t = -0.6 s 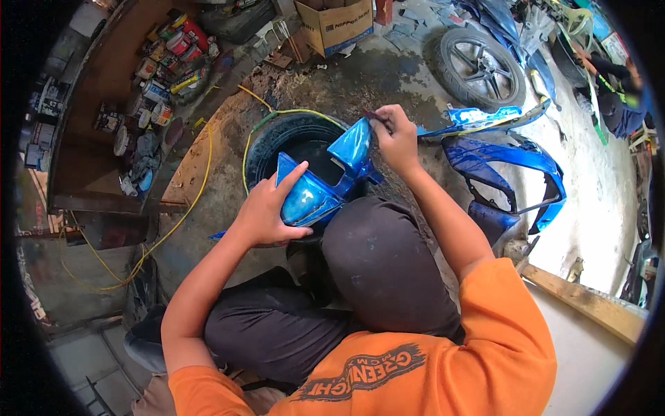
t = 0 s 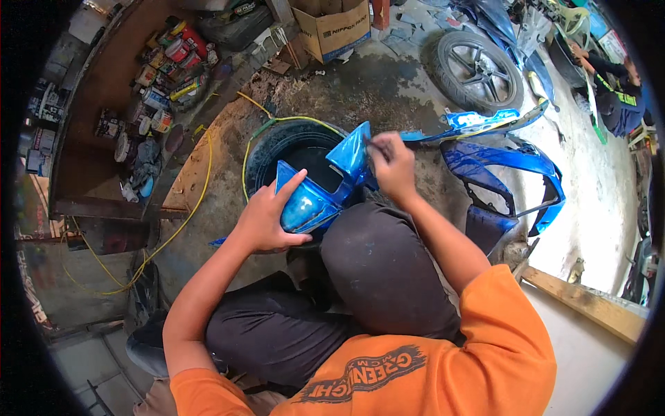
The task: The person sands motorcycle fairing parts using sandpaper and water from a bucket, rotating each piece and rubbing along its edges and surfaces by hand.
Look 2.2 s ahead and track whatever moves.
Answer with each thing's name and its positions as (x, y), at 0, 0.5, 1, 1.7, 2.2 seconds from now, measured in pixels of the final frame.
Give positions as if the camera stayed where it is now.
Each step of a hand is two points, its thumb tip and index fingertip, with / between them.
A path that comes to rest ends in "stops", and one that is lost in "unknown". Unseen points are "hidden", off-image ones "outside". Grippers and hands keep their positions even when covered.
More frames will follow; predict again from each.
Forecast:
dark piece of sandpaper: (377, 149) (376, 174) (377, 177) (382, 174) (374, 177)
right hand: (370, 145)/(374, 139) (367, 162)/(368, 156) (372, 166)/(372, 164) (378, 172)/(371, 164) (379, 177)/(369, 169)

